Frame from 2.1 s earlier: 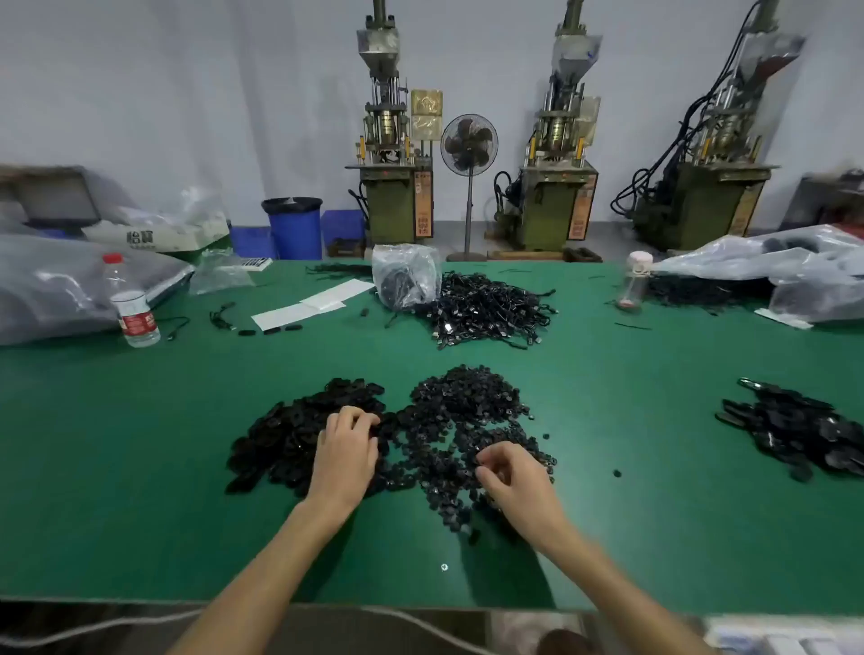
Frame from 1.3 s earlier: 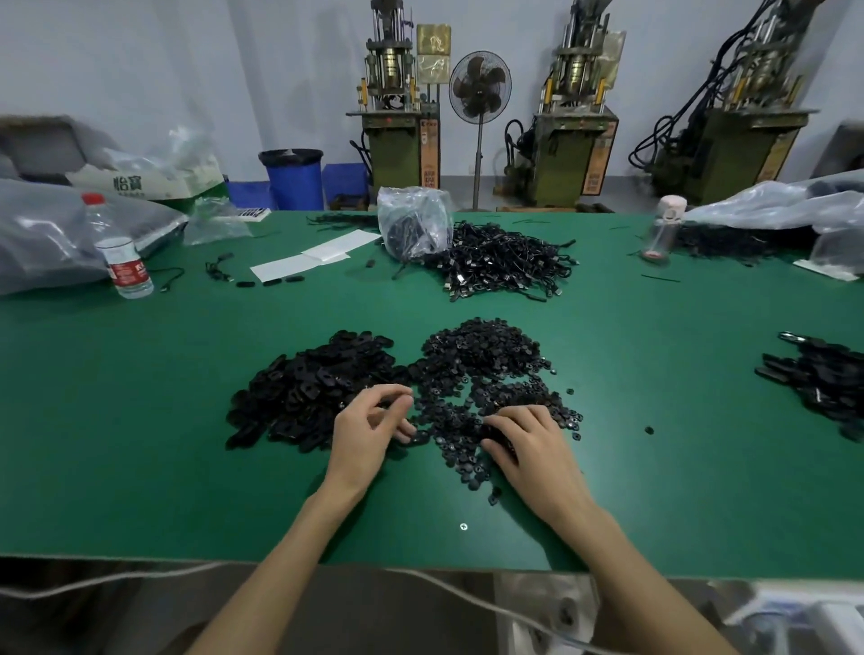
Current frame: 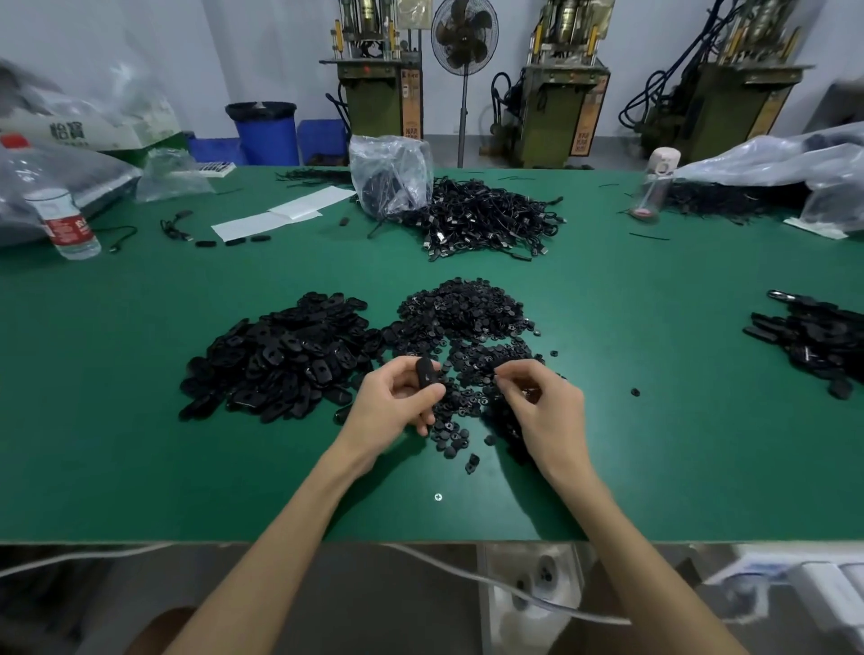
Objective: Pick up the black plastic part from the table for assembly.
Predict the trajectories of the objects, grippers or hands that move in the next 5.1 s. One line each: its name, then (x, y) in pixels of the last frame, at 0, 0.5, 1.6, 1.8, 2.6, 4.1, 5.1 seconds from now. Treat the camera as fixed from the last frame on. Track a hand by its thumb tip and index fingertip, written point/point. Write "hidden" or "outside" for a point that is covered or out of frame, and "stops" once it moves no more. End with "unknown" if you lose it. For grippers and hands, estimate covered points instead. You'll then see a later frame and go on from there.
black oval plastic part: (427, 373) (433, 378) (437, 384) (437, 380) (447, 380) stops
left hand: (441, 388)/(439, 369) (451, 396)/(444, 356) (451, 400)/(448, 367) (451, 396)/(447, 366) (431, 383)/(433, 376) (441, 400)/(438, 389) (437, 392)/(438, 379)
right hand: (503, 383)/(496, 375) (466, 382)/(462, 369) (469, 382)/(467, 374) (467, 384)/(464, 376) (466, 384)/(468, 376) (457, 392)/(460, 393) (455, 386)/(453, 387)

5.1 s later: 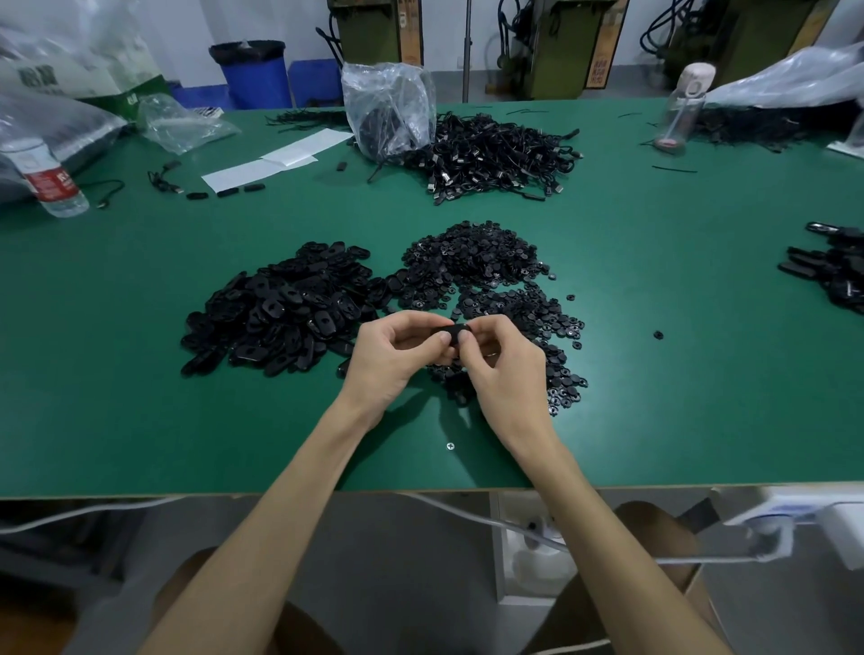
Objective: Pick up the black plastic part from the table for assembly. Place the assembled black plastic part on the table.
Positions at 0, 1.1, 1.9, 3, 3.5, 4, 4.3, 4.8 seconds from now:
black oval plastic part: (454, 332) (447, 334) (449, 331) (597, 325) stops
black oval plastic part: hidden hidden hidden (431, 321) (473, 335) (467, 316) stops
left hand: (446, 340)/(447, 326) (444, 344)/(453, 331) (446, 336)/(453, 323) (430, 328)/(435, 316) (473, 337)/(478, 322) (470, 338)/(468, 298) (473, 334)/(466, 303) (479, 336)/(472, 297)
right hand: (465, 333)/(464, 333) (456, 340)/(461, 344) (461, 333)/(464, 332) (518, 355)/(518, 340) (551, 323)/(548, 323) (488, 323)/(487, 313) (488, 320)/(486, 314) (490, 321)/(487, 306)

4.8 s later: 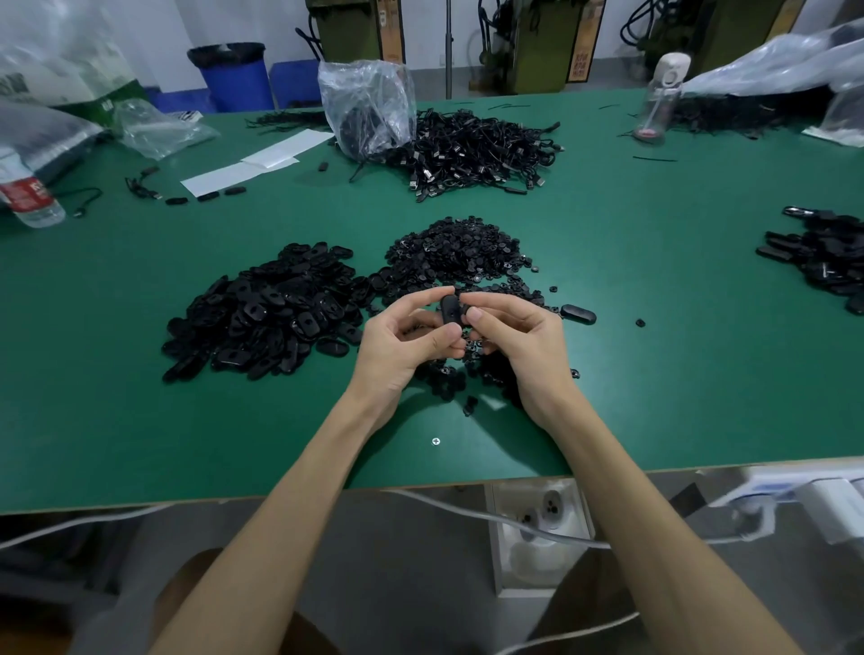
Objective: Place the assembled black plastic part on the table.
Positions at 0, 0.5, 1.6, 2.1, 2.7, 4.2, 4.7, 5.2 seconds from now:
black oval plastic part: (451, 311) (451, 315) (455, 321) (447, 322) (448, 325) (453, 328) (501, 293) (545, 291)
left hand: (460, 330)/(453, 292) (458, 330)/(453, 297) (454, 330)/(452, 320) (444, 324)/(444, 318) (452, 331)/(452, 328) (455, 336)/(461, 327) (410, 307)/(417, 286) (310, 323)/(302, 296)
right hand: (471, 315)/(467, 300) (475, 314)/(471, 302) (467, 319)/(467, 314) (462, 328)/(451, 316) (468, 319)/(463, 311) (467, 326)/(468, 324) (513, 304)/(513, 295) (527, 306)/(568, 277)

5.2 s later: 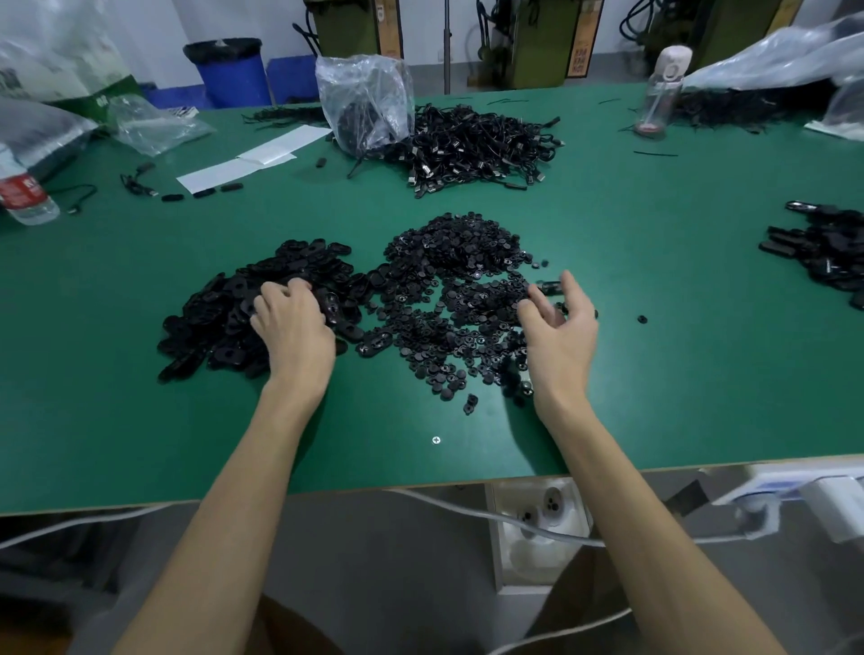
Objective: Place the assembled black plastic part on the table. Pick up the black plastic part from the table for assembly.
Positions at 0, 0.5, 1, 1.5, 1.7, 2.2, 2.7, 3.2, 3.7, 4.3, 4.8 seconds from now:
black oval plastic part: hidden (352, 283) (454, 306) (453, 307) (454, 309) (458, 307) (467, 304) (466, 311) (456, 307) (463, 309) (458, 318)
left hand: (308, 320)/(300, 293) (351, 285)/(351, 270) (447, 304)/(449, 298) (454, 324)/(452, 293) (460, 326)/(454, 295) (458, 326)/(463, 294) (457, 315)/(462, 312) (460, 316)/(463, 316) (451, 314)/(455, 315) (457, 320)/(461, 316) (451, 327)/(461, 323)
right hand: (528, 303)/(569, 273) (454, 338)/(459, 326) (477, 314)/(475, 309) (477, 315)/(476, 306) (478, 316)/(468, 307) (477, 316)/(472, 309) (483, 307)/(480, 303) (480, 306)/(476, 303) (471, 316)/(466, 308) (476, 311)/(470, 301) (467, 324)/(467, 319)

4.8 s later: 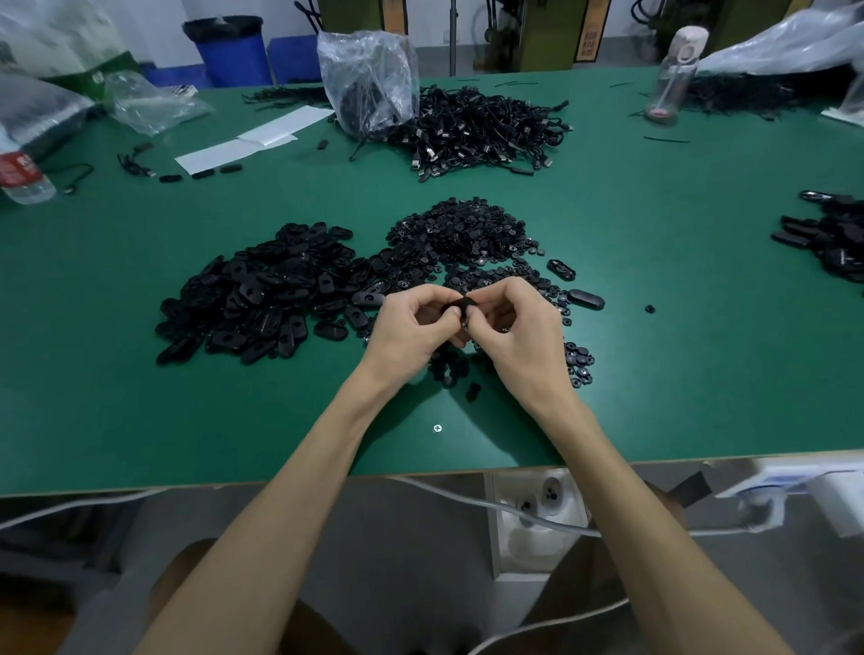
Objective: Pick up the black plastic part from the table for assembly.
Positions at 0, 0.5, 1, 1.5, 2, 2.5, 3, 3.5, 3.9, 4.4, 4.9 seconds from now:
black oval plastic part: (462, 304) (469, 296) (569, 268) (520, 256) stops
black oval plastic part: hidden hidden hidden (376, 293) (423, 279) (452, 292) (459, 296) stops
left hand: (454, 313)/(464, 310) (460, 305)/(463, 296) (366, 312)/(373, 280) (375, 301)/(383, 274) (419, 284)/(425, 272) (454, 303)/(449, 278) (462, 317)/(459, 278) (459, 315)/(458, 277) (462, 316)/(462, 275) (460, 321)/(464, 285) (454, 309)/(464, 283)
right hand: (471, 311)/(471, 306) (480, 300)/(479, 293) (579, 281)/(587, 281) (498, 306)/(507, 286) (496, 300)/(490, 302) (481, 302)/(480, 293) (475, 300)/(473, 289) (476, 301)/(479, 295) (476, 303)/(473, 294) (471, 305)/(464, 297) (481, 293)/(472, 273)

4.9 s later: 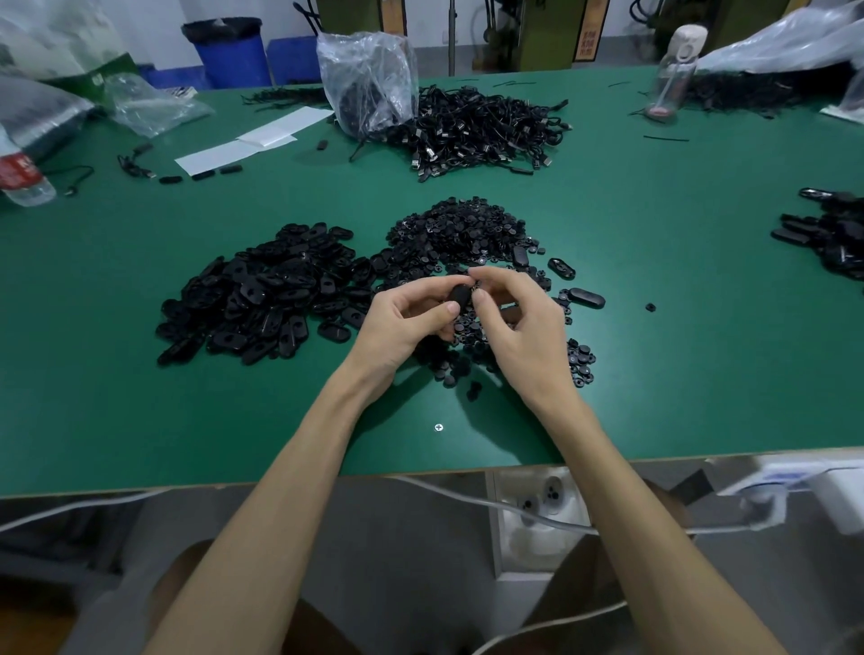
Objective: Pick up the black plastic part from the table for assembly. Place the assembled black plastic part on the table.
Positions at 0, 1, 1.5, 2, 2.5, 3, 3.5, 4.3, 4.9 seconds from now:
black oval plastic part: (460, 294) (456, 308) (461, 306) (454, 306) (457, 304) (511, 270) (627, 307) (655, 310) (655, 310)
black oval plastic part: hidden hidden hidden hidden hidden hidden hidden (363, 304) (446, 303)
left hand: (454, 308)/(465, 282) (445, 318)/(463, 295) (455, 316)/(460, 293) (445, 318)/(459, 294) (451, 317)/(458, 291) (403, 291)/(417, 272) (364, 314)/(364, 304) (364, 308)/(359, 304) (449, 292)/(451, 286)
right hand: (481, 292)/(473, 272) (469, 317)/(461, 292) (478, 304)/(467, 288) (469, 315)/(463, 300) (473, 307)/(469, 297) (532, 277)/(527, 258) (656, 298)/(638, 291) (491, 347)/(499, 328) (494, 306)/(499, 315)

